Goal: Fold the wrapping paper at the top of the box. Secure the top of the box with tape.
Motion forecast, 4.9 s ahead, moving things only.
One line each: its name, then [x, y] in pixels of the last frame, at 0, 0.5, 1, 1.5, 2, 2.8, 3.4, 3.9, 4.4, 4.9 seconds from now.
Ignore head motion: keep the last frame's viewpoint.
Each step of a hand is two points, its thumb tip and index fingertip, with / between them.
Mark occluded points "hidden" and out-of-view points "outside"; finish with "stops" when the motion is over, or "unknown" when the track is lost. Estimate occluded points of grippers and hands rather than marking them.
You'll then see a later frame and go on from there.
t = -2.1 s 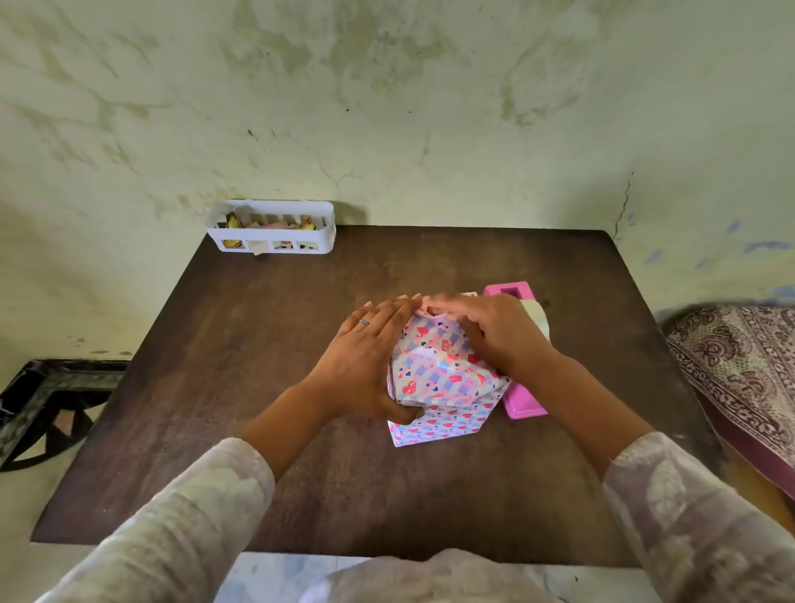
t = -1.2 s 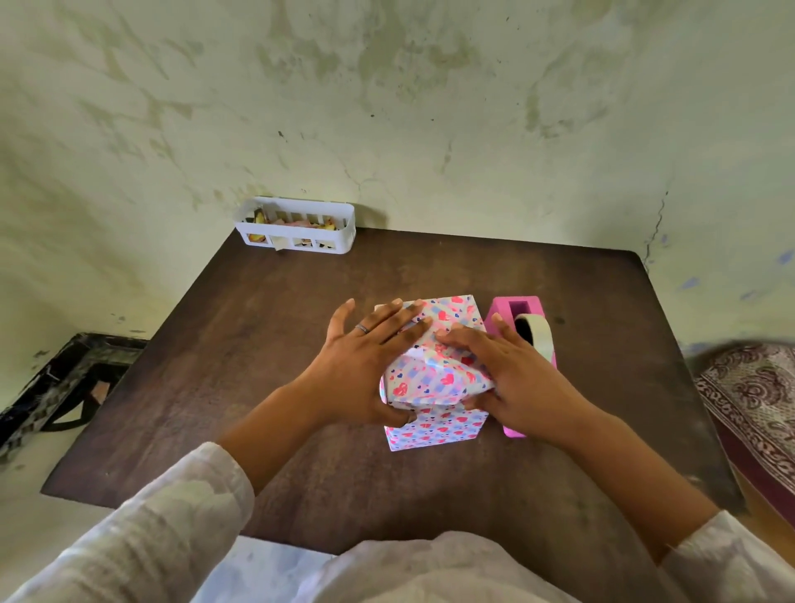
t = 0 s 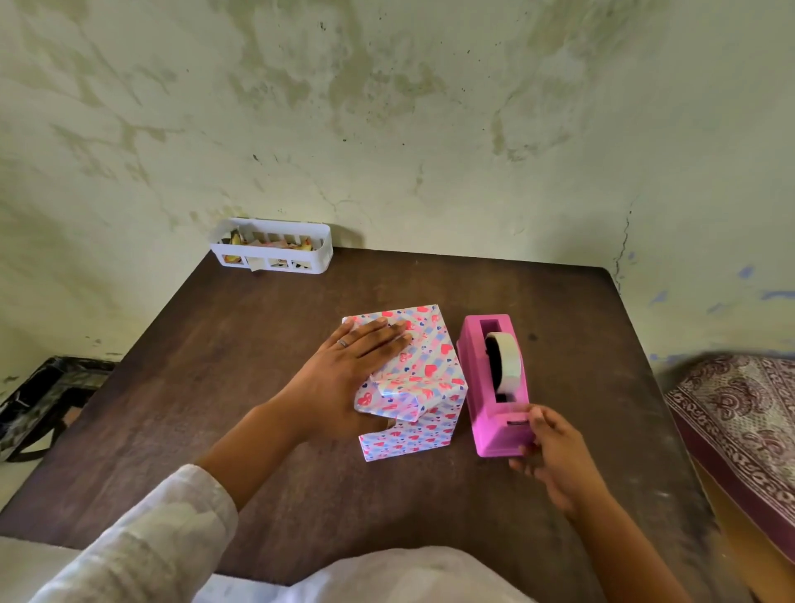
pink tape dispenser: [494, 384] [489, 377] [478, 377] [482, 375] [480, 385] stops
left hand: [401, 416]/[408, 330] [389, 420]/[406, 335] [392, 417]/[407, 332] [392, 417]/[406, 333] [395, 416]/[407, 333] [398, 418]/[409, 331] [405, 417]/[393, 315] [399, 418]/[407, 328] [405, 436]/[351, 346] [431, 469]/[433, 469]
right hand: [531, 414]/[515, 413] [510, 393]/[507, 393] [499, 411]/[500, 403] [494, 427]/[504, 409] [498, 427]/[498, 430] [458, 327]/[452, 346] [408, 330]/[414, 343] [414, 337]/[447, 347] [464, 344]/[469, 371] [480, 436]/[494, 398]

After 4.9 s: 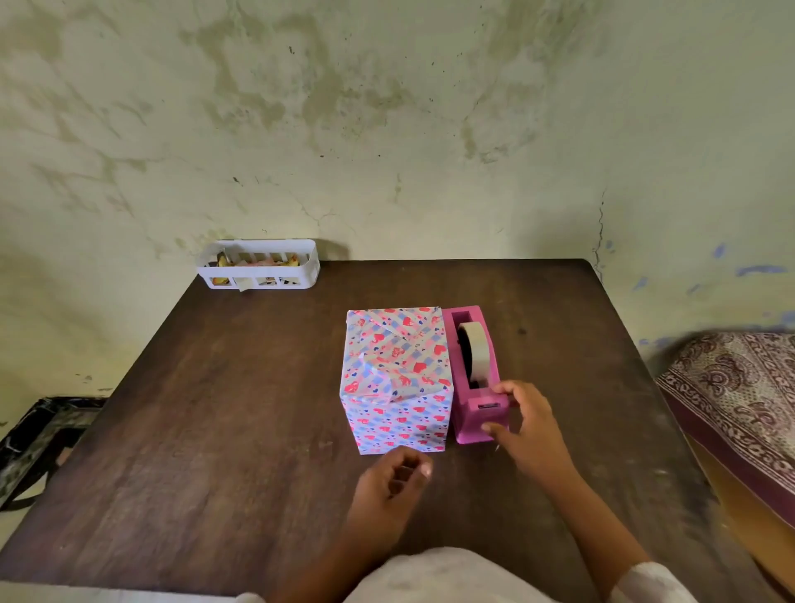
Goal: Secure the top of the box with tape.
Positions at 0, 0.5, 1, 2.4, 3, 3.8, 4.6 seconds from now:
pink tape dispenser: [475, 373] [478, 371] [481, 374] [483, 386] [483, 386] [483, 386] [478, 378]
left hand: [431, 466]/[434, 466] [485, 422]/[467, 404] [484, 433]/[472, 403] [416, 245]/[448, 250] [395, 313]/[406, 294] [371, 286]/[398, 285] [488, 434]/[482, 407]
right hand: [478, 430]/[488, 392] [477, 380]/[477, 387] [501, 419]/[493, 430] [488, 318]/[502, 292] [419, 307]/[444, 276] [458, 327]/[450, 334] [487, 395]/[491, 407]

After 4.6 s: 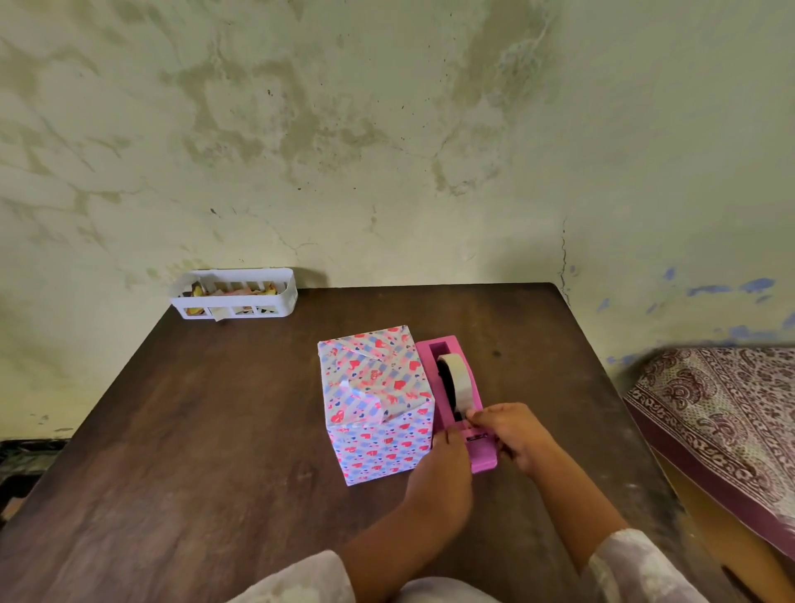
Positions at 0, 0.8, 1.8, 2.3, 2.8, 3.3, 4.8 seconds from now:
pink tape dispenser: [455, 400] [456, 399] [457, 400] [427, 420] stops
left hand: [466, 456]/[460, 429] [458, 438]/[455, 426] [465, 437]/[467, 393] [321, 318]/[340, 311] [318, 352]/[322, 321] [328, 366]/[325, 328] [376, 408]/[351, 359]
right hand: [464, 416]/[468, 428] [482, 450]/[474, 462] [514, 429]/[503, 426] [399, 320]/[403, 293] [342, 328]/[343, 307] [337, 337]/[351, 327] [410, 383]/[413, 373]

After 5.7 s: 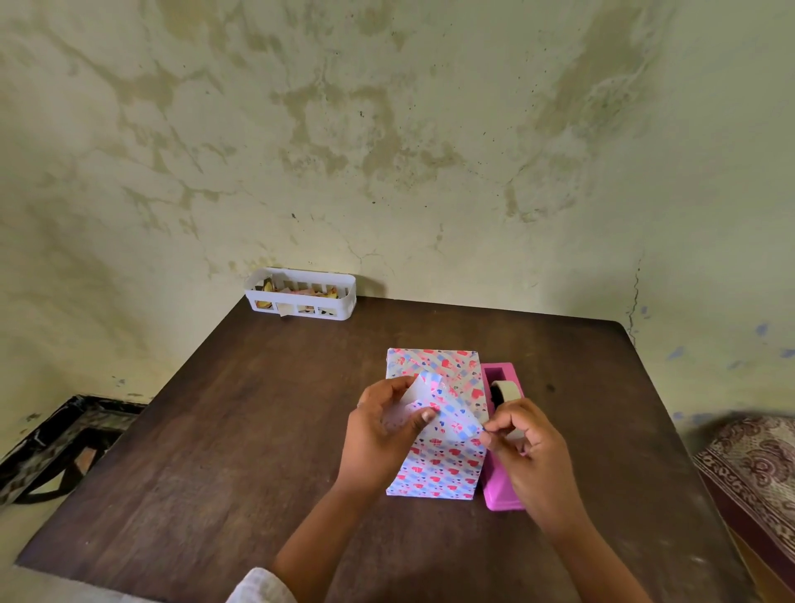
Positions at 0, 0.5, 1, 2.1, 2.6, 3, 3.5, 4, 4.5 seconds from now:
box wrapped in heart-patterned paper: [436, 425] [439, 423] [442, 424] [424, 436] [429, 434] [430, 430] [423, 393] stops
left hand: [434, 414]/[414, 378] [431, 404]/[424, 391] [425, 409]/[425, 396] [432, 427]/[375, 368] [416, 411]/[392, 364] [414, 415]/[412, 400] [398, 394]/[417, 343] [434, 404]/[411, 344] [421, 425]/[405, 366]
right hand: [481, 437]/[489, 436] [441, 378]/[451, 387] [440, 377]/[453, 391] [433, 389]/[446, 409] [440, 381]/[458, 368] [443, 383]/[471, 366] [476, 366]/[470, 358] [522, 456]/[520, 462] [521, 446]/[526, 451]

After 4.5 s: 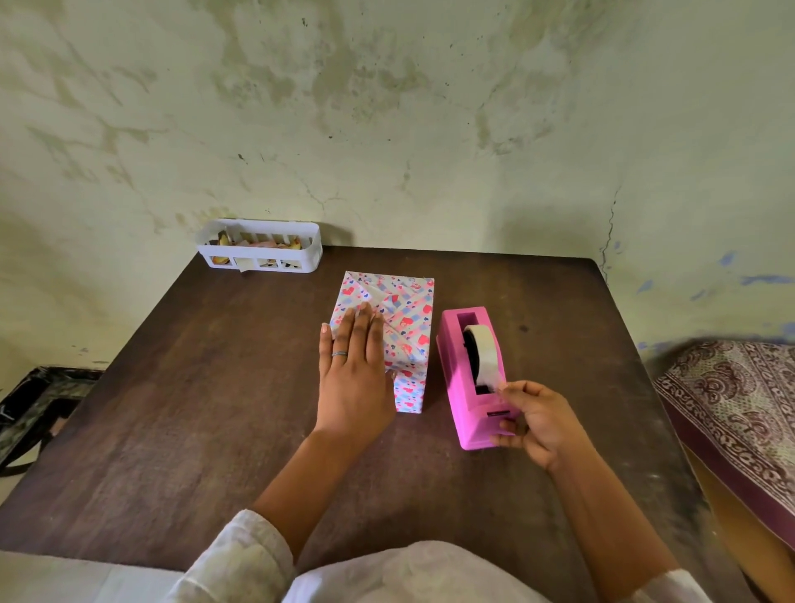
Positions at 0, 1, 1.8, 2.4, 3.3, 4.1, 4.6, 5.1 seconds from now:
left hand: [392, 377]/[373, 319] [385, 369]/[368, 315] [392, 373]/[375, 319] [402, 368]/[359, 308] [417, 360]/[385, 300] [489, 417]/[479, 397] [490, 414]/[476, 393] [488, 415]/[477, 390]
right hand: [493, 391]/[498, 395] [504, 425]/[505, 437] [478, 346]/[473, 355] [381, 302]/[387, 266] [437, 324]/[452, 295] [492, 398]/[488, 403] [505, 416]/[499, 422] [517, 443]/[517, 449]

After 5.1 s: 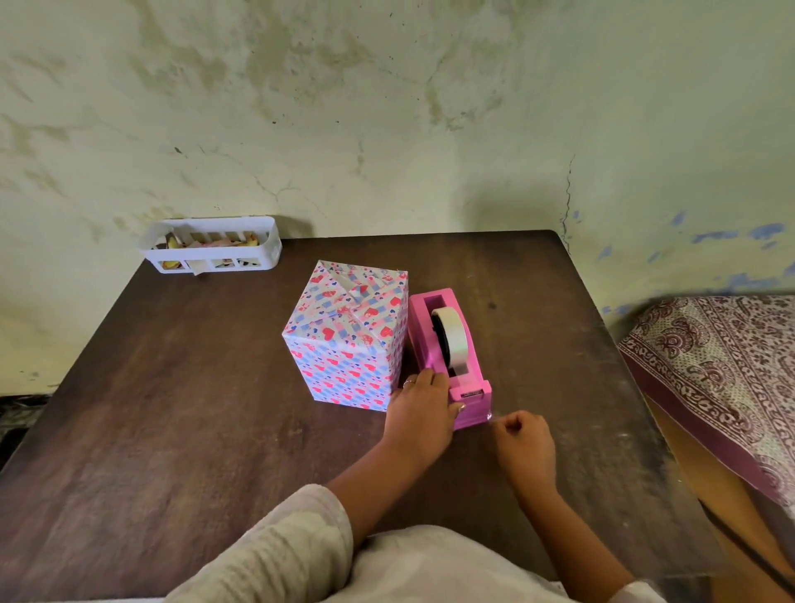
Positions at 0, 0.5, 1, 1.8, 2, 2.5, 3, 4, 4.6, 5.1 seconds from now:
box wrapped in heart-patterned paper: [348, 334] [348, 334] [355, 344] [349, 357] [350, 355] [354, 357] [351, 356] [336, 353] stops
left hand: [463, 396]/[450, 372] [438, 349]/[441, 344] [319, 303]/[321, 281] [323, 320]/[315, 283] [320, 318]/[314, 281] [318, 321]/[333, 295] [333, 324]/[332, 276] [465, 399]/[463, 380] [464, 400]/[460, 376] [465, 400]/[458, 374]
right hand: [494, 419]/[494, 426] [482, 358]/[477, 356] [376, 299]/[407, 251] [336, 305]/[343, 262] [328, 302]/[343, 271] [339, 323]/[387, 284] [370, 340]/[389, 331] [462, 380]/[463, 386] [471, 402]/[467, 414] [504, 405]/[501, 414]

